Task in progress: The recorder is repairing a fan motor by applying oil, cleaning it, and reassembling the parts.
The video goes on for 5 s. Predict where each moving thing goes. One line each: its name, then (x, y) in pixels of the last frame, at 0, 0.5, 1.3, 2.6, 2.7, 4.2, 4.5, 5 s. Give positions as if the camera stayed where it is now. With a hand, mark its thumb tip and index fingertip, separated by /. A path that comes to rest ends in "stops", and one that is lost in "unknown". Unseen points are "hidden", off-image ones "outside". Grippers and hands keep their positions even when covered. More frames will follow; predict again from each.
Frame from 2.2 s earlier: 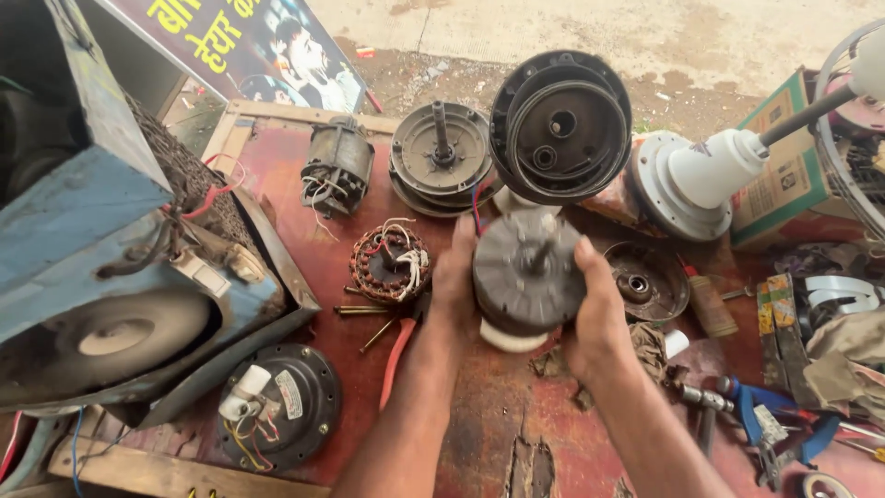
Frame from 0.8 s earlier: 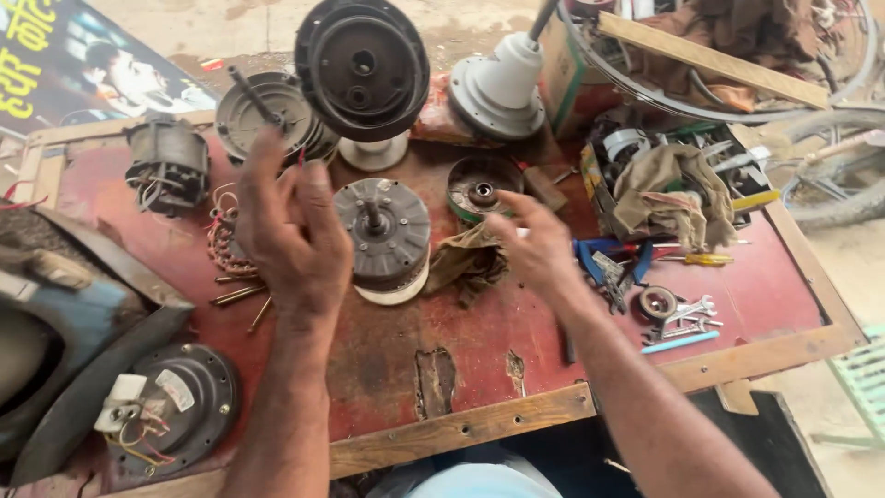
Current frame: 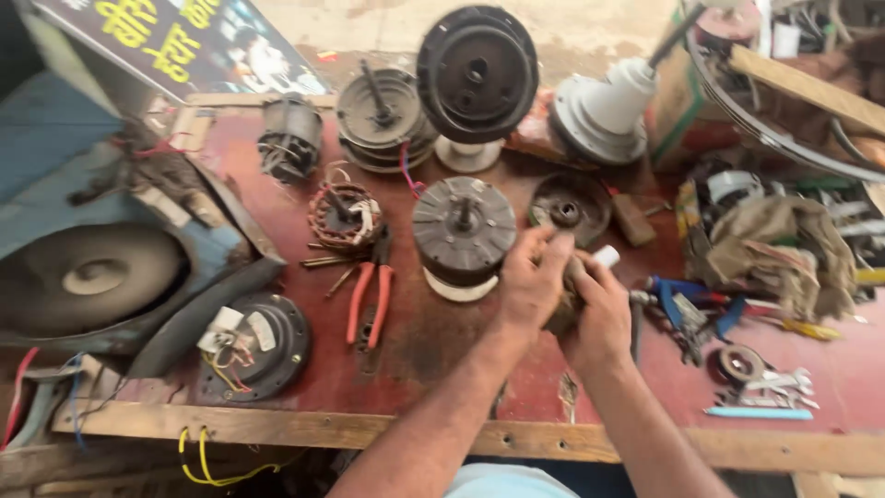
small dirty brown rag: (567, 297) (546, 328) (538, 312) (557, 302) (558, 298) (514, 310) (508, 311) (523, 327)
oil bottle with red cap: (631, 217) (631, 217) (631, 217) (622, 216) (641, 194) (646, 185) stops
left hand: (564, 240)/(553, 228) (562, 265)/(549, 244) (539, 296)/(525, 285) (518, 313)/(527, 302) (522, 310)/(525, 303) (528, 320)/(521, 303) (506, 299)/(510, 296) (524, 319)/(505, 299)
right hand: (574, 270)/(565, 256) (561, 308)/(538, 287) (549, 318)/(538, 288) (611, 220)/(632, 184) (625, 207)/(646, 174) (518, 297)/(504, 279) (517, 356)/(506, 311) (528, 322)/(528, 308)

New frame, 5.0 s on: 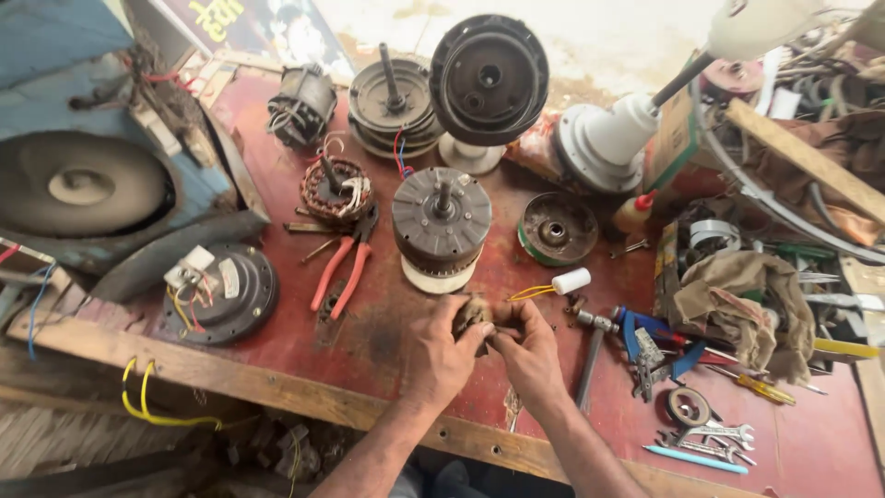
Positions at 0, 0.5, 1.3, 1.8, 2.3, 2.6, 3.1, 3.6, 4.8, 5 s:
small dirty brown rag: (477, 322) (468, 324) (456, 361) (411, 379) (444, 353) (433, 405) (471, 335) (474, 369) hidden hidden
left hand: (484, 320)/(470, 297) (463, 323)/(451, 298) (435, 348)/(445, 342) (372, 296)/(426, 290) (381, 344)/(428, 317) (345, 327)/(375, 294) (341, 386)/(378, 341) (224, 450)/(164, 430) unknown
right hand: (491, 326)/(494, 313) (510, 319)/(499, 305) (475, 355)/(478, 343) (413, 393)/(396, 362) (442, 329)/(424, 324) (448, 398)/(435, 381) (471, 338)/(466, 318) (276, 411)/(270, 345) outside unknown

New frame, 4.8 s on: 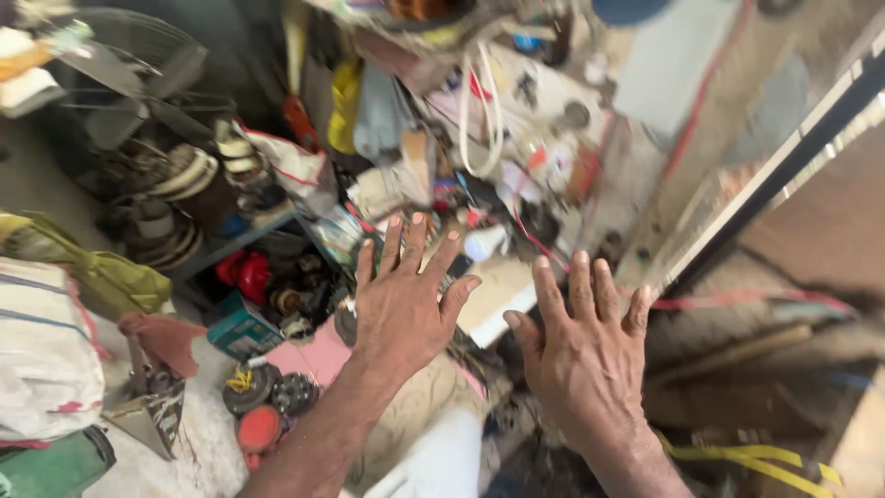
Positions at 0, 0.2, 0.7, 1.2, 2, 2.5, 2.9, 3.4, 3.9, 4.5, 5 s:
metal tin of socket tools: hidden hidden hidden hidden hidden hidden hidden outside outside (391, 65) (410, 83)
black charger with coiled cord: hidden hidden hidden hidden hidden hidden hidden outside outside (418, 11) outside
left hand: (472, 283)/(452, 235) (445, 221)/(417, 171) (399, 37)/outside outside outside outside outside outside outside (352, 40)/(357, 58) (377, 73)/(387, 80)
right hand: (513, 317)/(546, 258) (483, 258)/(510, 188) (438, 84)/(465, 2) (404, 18)/outside outside outside outside outside outside (443, 9)/(445, 1) outside

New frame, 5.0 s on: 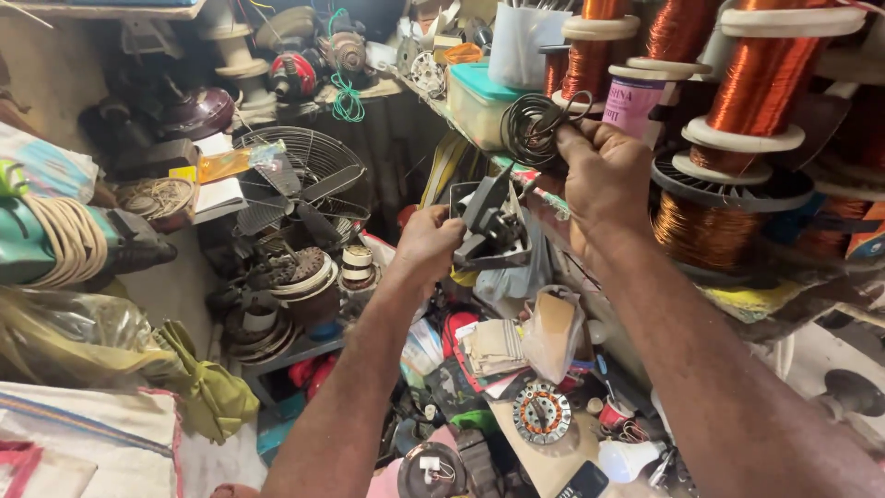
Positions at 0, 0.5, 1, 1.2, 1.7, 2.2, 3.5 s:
metal tin of socket tools: (489, 232) (487, 229) (448, 223) (438, 238) (450, 239) (506, 288) outside
black charger with coiled cord: (526, 142) (555, 101) (504, 180) (511, 219) (498, 285) hidden hidden
left hand: (460, 224)/(469, 228) (462, 229)/(469, 229) (425, 225)/(432, 223) (418, 238)/(426, 232) (427, 238)/(438, 229) (474, 285)/(489, 274) outside
right hand: (561, 125)/(551, 122) (584, 88)/(576, 82) (524, 176)/(522, 164) (528, 214)/(526, 204) (528, 241)/(538, 228) (542, 282)/(539, 266) outside

